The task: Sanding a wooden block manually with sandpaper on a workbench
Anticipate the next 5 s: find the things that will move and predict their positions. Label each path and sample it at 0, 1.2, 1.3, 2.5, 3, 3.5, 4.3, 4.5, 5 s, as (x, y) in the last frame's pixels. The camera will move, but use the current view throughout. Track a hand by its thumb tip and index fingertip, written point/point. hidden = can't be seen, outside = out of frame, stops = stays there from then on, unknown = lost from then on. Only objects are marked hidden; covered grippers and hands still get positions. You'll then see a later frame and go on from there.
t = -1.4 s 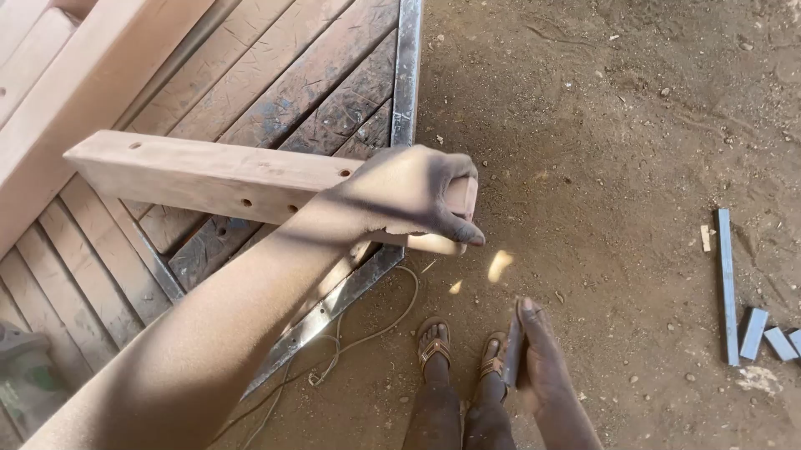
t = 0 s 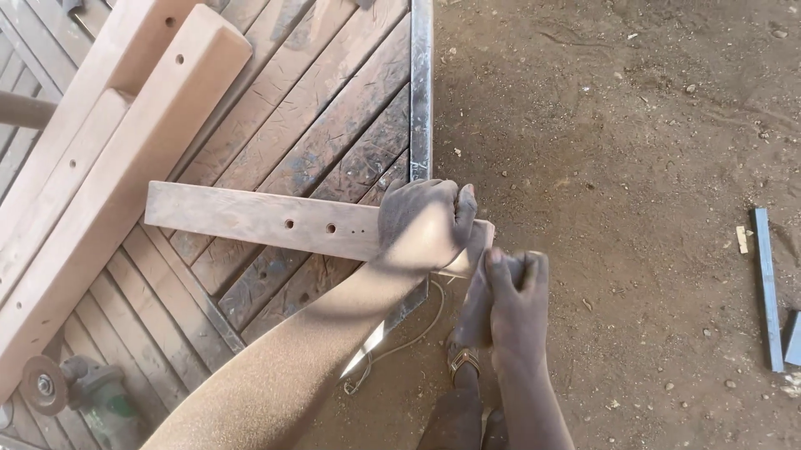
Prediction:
short wooden block with drilled holes: (319, 226) (314, 239) (312, 235) (333, 242) (343, 246) (355, 248) (357, 243) stops
folded piece of sandpaper: (476, 300) (474, 279) (466, 302) (499, 262) (487, 302) (494, 310) (517, 291) (512, 268) (516, 258)
left hand: (469, 188)/(458, 218) (468, 194)/(453, 215) (462, 194)/(449, 217) (479, 199)/(454, 225) (478, 196)/(449, 223) (478, 197)/(454, 226) (481, 194)/(454, 222) (485, 191)/(453, 221) (487, 196)/(455, 223)
right hand: (492, 255)/(502, 266) (481, 225)/(498, 240) (471, 248)/(485, 266) (506, 213)/(506, 229) (505, 261)/(499, 267) (494, 290)/(501, 273) (505, 301)/(514, 245) (501, 282)/(507, 234) (500, 277)/(504, 231)

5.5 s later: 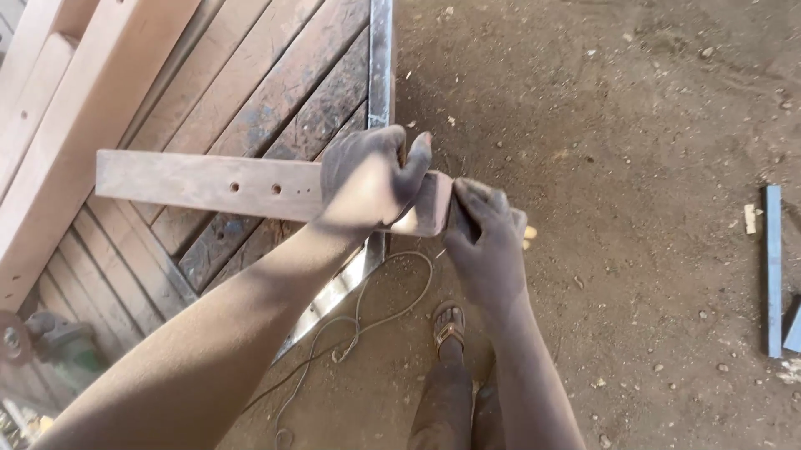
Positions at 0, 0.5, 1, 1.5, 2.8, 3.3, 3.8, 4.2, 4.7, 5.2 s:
short wooden block with drilled holes: (272, 189) (272, 190) (274, 192) (274, 191) (276, 192) (279, 189) (270, 195) (270, 194) (257, 206) (251, 198)
folded piece of sandpaper: (466, 220) (465, 220) (469, 222) (465, 214) (451, 258) (454, 255) (451, 263) (448, 296) (499, 354) (473, 287)
left hand: (428, 142)/(395, 171) (427, 140)/(393, 172) (428, 140)/(392, 171) (426, 140)/(394, 170) (425, 132)/(393, 172) (431, 134)/(395, 167) (419, 132)/(389, 172) (426, 132)/(394, 173) (456, 252)/(434, 175) (392, 159)/(371, 177)
right hand: (453, 241)/(460, 184) (451, 250)/(455, 188) (446, 237)/(455, 181) (444, 237)/(457, 178) (435, 279)/(452, 222) (431, 280)/(452, 224) (434, 280)/(449, 226) (435, 311)/(453, 269) (503, 354)/(503, 321) (451, 301)/(475, 249)

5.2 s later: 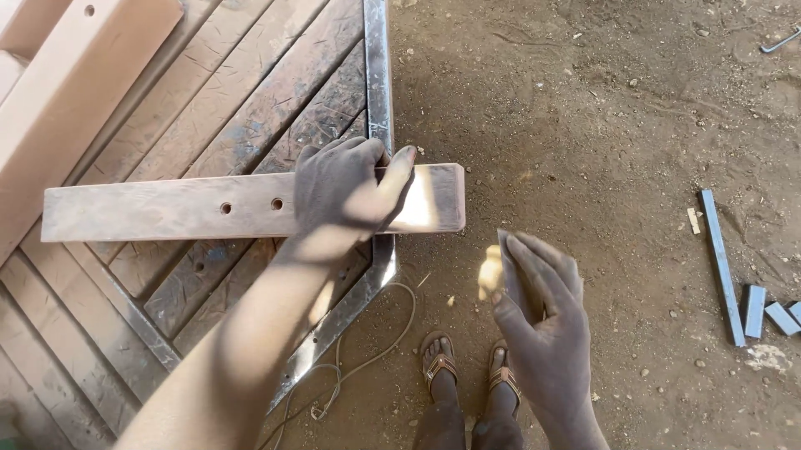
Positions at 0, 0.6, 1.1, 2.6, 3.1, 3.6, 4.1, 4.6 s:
short wooden block with drilled holes: (255, 205) (237, 204) (227, 205) (227, 206) (234, 206) (227, 174) (241, 170) (241, 170)
folded piece of sandpaper: (517, 278) (475, 241) (474, 252) (472, 232) (459, 334) (478, 335) (488, 230) (477, 216)
left hand: (413, 154)/(386, 178) (398, 137)/(385, 166) (393, 129)/(380, 163) (402, 134)/(387, 167) (426, 146)/(395, 174) (454, 151)/(425, 163) (412, 84)/(394, 144) (403, 96)/(386, 136)
right hand: (497, 295)/(512, 238) (444, 272)/(458, 205) (445, 286)/(456, 217) (441, 250)/(456, 199) (446, 373)/(446, 304) (463, 357)/(467, 308) (471, 255)/(479, 185) (441, 245)/(455, 177)

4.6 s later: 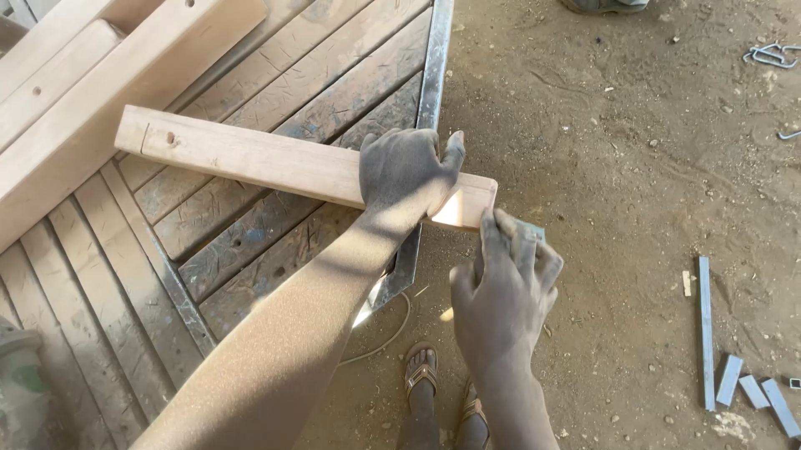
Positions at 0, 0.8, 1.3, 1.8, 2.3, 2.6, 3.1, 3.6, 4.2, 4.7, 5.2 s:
folded piece of sandpaper: (503, 247) (508, 212) (499, 243) (509, 211) (507, 243) (509, 249) (510, 212) (512, 234) (499, 235) (511, 211) (501, 250)
right hand: (468, 266)/(490, 211) (484, 240)/(496, 196) (473, 271)/(480, 223) (485, 232)/(502, 180) (480, 267)/(497, 209) (479, 279)/(490, 218) (481, 240)/(497, 190) (470, 275)/(489, 213) (470, 260)/(488, 200) (486, 232)/(503, 182) (474, 283)/(484, 226)

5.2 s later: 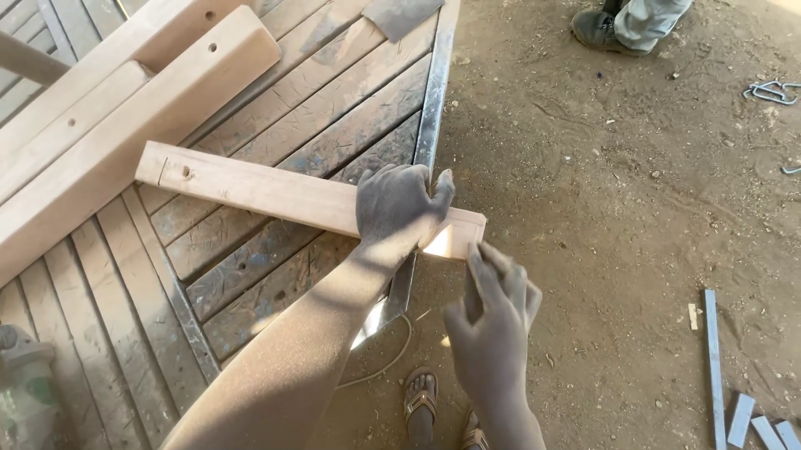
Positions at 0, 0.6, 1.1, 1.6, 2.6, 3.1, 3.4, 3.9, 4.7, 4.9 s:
short wooden block with drilled holes: (313, 201) (330, 203) (337, 205) (332, 203) (245, 194) (257, 197) (297, 202) (277, 193) (288, 198) (283, 198)
folded piece of sandpaper: (487, 283) (495, 274) (505, 254) (493, 273) (408, 220) (413, 204) (406, 207) (305, 185) (385, 230) (301, 208)
left hand: (456, 167)/(433, 195) (444, 185)/(421, 210) (459, 185)/(433, 206) (453, 174)/(431, 210) (321, 178)/(325, 167) (278, 196)/(227, 208) (250, 198)/(236, 218) (192, 191)/(197, 201) (189, 189)/(192, 205) (191, 202)/(194, 207)
right hand: (460, 313)/(472, 259) (473, 292)/(489, 252) (488, 271)/(501, 226) (480, 285)/(493, 241) (401, 253)/(384, 213) (390, 228)/(409, 208) (396, 218)/(390, 189) (268, 170)/(284, 167) (357, 229)/(353, 184) (269, 205)/(256, 171)

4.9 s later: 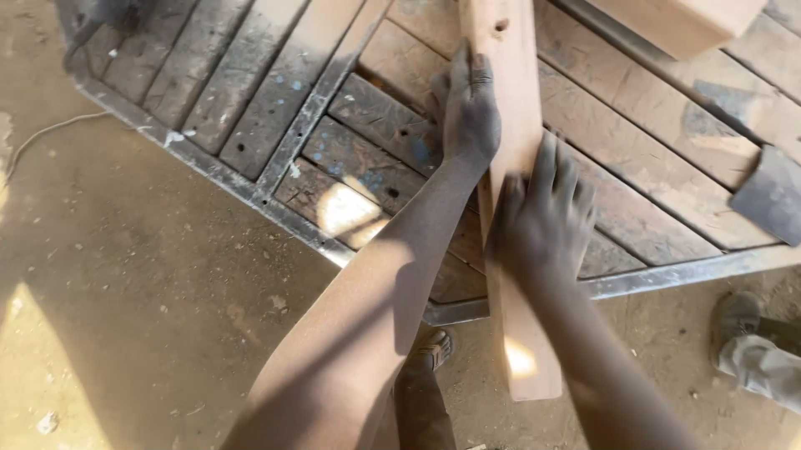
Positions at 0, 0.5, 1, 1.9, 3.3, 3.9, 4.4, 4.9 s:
short wooden block with drilled holes: (513, 156) (511, 137) (513, 134) (511, 141) (489, 201) (492, 210) stops
folded piece of sandpaper: (523, 212) (540, 218) (531, 196) (527, 222) (495, 159) outside (528, 76) (539, 34)
left hand: (479, 57)/(462, 38) (472, 168)/(472, 122) (464, 120)/(465, 81) (459, 118)/(464, 83) (446, 127)/(444, 106) (472, 130)/(456, 103) (486, 153)/(470, 99) (483, 156)/(469, 109)
right hand: (515, 177)/(550, 136) (521, 184)/(568, 139) (512, 173)/(553, 132) (522, 196)/(541, 188) (474, 184)/(476, 153) (488, 15)/outside (502, 97)/(520, 48) (516, 62)/(542, 16)

